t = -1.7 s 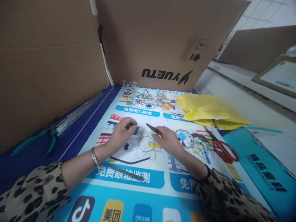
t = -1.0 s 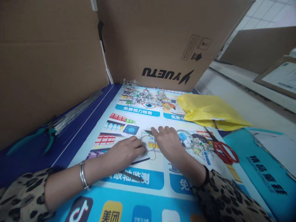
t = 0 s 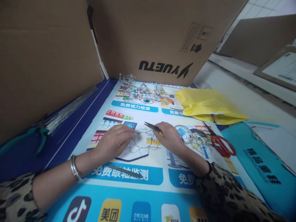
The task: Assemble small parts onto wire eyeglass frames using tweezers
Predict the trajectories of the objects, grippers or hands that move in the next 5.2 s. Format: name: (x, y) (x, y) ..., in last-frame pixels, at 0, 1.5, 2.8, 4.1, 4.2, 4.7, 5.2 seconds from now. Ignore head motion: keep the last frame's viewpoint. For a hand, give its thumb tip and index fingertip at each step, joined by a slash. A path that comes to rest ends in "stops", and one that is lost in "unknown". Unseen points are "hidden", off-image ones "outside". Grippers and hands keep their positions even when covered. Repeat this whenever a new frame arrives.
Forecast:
yellow-handled needle-nose pliers: (156, 129) (154, 130) (158, 127) (134, 121) (132, 120) (147, 134) (140, 122)
bunch of thin wire rims: (141, 140) (143, 139) (139, 142) (132, 132) (130, 131) stops
left hand: (131, 139)/(137, 136) (134, 141)/(140, 130) (121, 120)/(122, 118) (99, 126)/(101, 127) (98, 126)/(99, 127) (90, 127)/(93, 129) (96, 129)/(98, 130)
right hand: (155, 131)/(154, 130) (152, 134)/(151, 130) (154, 129)/(152, 126) (141, 121)/(138, 120) (139, 119)/(137, 119) (153, 134)/(150, 133) (146, 123)/(145, 123)

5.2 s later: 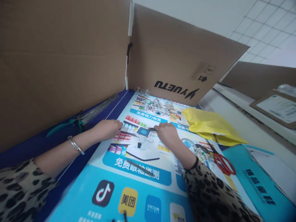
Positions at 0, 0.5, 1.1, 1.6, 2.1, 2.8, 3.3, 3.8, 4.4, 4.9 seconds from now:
yellow-handled needle-nose pliers: (154, 129) (146, 125) (139, 125) (161, 134) (165, 139) (164, 141) (166, 142) stops
bunch of thin wire rims: (144, 137) (131, 127) (130, 128) (132, 129) (153, 140) (154, 139) (158, 142) (159, 142) (158, 139) (158, 139)
left hand: (119, 129)/(120, 130) (120, 127)/(122, 129) (120, 128)/(122, 129) (124, 133)/(124, 133) (150, 142)/(148, 139) (152, 139)/(150, 138) (157, 141)/(157, 144) (156, 141)/(158, 142) (156, 139)/(157, 142) (156, 138)/(155, 141)
right hand: (159, 131)/(158, 131) (152, 126)/(151, 127) (145, 125)/(144, 126) (159, 136)/(158, 132) (161, 140)/(161, 138) (163, 142)/(161, 140) (162, 142)/(160, 141) (163, 143)/(161, 143) (162, 141)/(161, 141) (163, 141)/(163, 143)

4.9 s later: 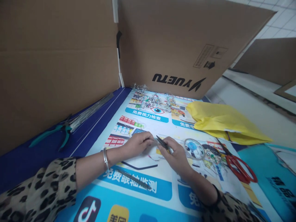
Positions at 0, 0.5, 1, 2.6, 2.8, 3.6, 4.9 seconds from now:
yellow-handled needle-nose pliers: (165, 146) (170, 140) (168, 140) hidden hidden (169, 141) (165, 141)
bunch of thin wire rims: (155, 142) (159, 141) (157, 140) (155, 145) (157, 144) (160, 145) (158, 147)
left hand: (152, 141)/(151, 146) (154, 144)/(153, 145) (155, 137)/(153, 142) (153, 143)/(153, 144) (155, 144)/(156, 145) (158, 143)/(160, 141) (157, 144)/(157, 145)
right hand: (160, 146)/(160, 147) (164, 141)/(164, 143) (164, 143)/(163, 143) unknown

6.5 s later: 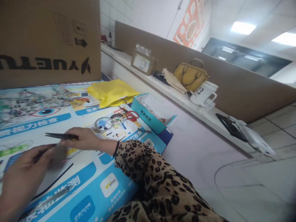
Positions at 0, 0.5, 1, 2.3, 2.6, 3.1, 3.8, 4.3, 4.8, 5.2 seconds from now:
yellow-handled needle-nose pliers: (66, 136) (65, 141) (70, 137) (73, 138) (74, 138) (65, 152) (75, 132) (71, 132) (79, 134) (79, 134)
left hand: (50, 152)/(53, 147) (52, 153)/(55, 152) outside/(11, 145) (25, 165)/(30, 145) (12, 158)/(7, 139) outside outside/(12, 170) (11, 209)/(27, 197) (6, 211)/(24, 196) (10, 212)/(14, 208)
right hand: (60, 144)/(64, 141) (60, 149)/(62, 147) (63, 142)/(64, 142) (66, 142)/(66, 139) (67, 142)/(66, 138) (60, 158)/(53, 153) (72, 134)/(70, 128) (61, 156)/(56, 147) (46, 172)/(52, 169) (45, 211)/(47, 199)

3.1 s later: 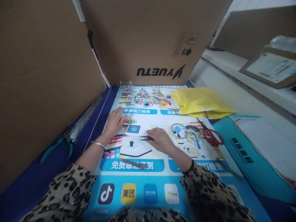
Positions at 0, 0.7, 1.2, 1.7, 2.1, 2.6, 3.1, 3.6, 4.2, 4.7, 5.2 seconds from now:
yellow-handled needle-nose pliers: (150, 138) (156, 125) (157, 124) (161, 128) stops
left hand: (125, 117)/(125, 110) (130, 137)/(133, 135) (129, 157)/(133, 155) (128, 156)/(133, 153) (127, 156)/(128, 155) (122, 156)/(121, 160) (125, 159)/(125, 160) (132, 166)/(130, 166) (133, 166)/(131, 165) (130, 163)/(135, 161) (130, 162)/(133, 162)
right hand: (148, 141)/(145, 135) (156, 128)/(156, 122) (148, 140)/(147, 132) (143, 147)/(144, 146) (136, 170)/(137, 162) (140, 167)/(140, 163) (145, 166)/(144, 167) (150, 168)/(146, 169) (151, 167)/(146, 167) (146, 162)/(141, 162) (147, 150)/(144, 142)

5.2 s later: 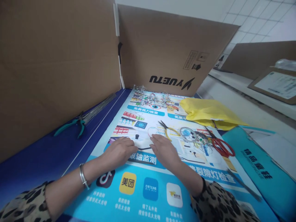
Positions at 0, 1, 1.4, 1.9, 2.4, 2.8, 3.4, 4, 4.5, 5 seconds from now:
single thin wire rim: (153, 131) (153, 131) (153, 131) (153, 131) (153, 131) (153, 131) (153, 131) (151, 127) (150, 123) (151, 122)
left hand: (134, 150)/(137, 152) (132, 137)/(136, 138) (133, 142)/(137, 145) (132, 143)/(137, 145) (137, 142)/(142, 138) (140, 127)/(139, 117) (136, 120)/(139, 116) (137, 123)/(140, 118) (135, 122)/(139, 117) (139, 126)/(145, 126)
right hand: (152, 144)/(150, 137) (146, 140)/(145, 138) (146, 144)/(141, 143) (145, 140)/(142, 140) (148, 139)/(146, 140) (149, 138)/(147, 139) (153, 133)/(149, 134) (152, 132)/(149, 133) (152, 128)/(149, 128) (151, 129)/(148, 130)

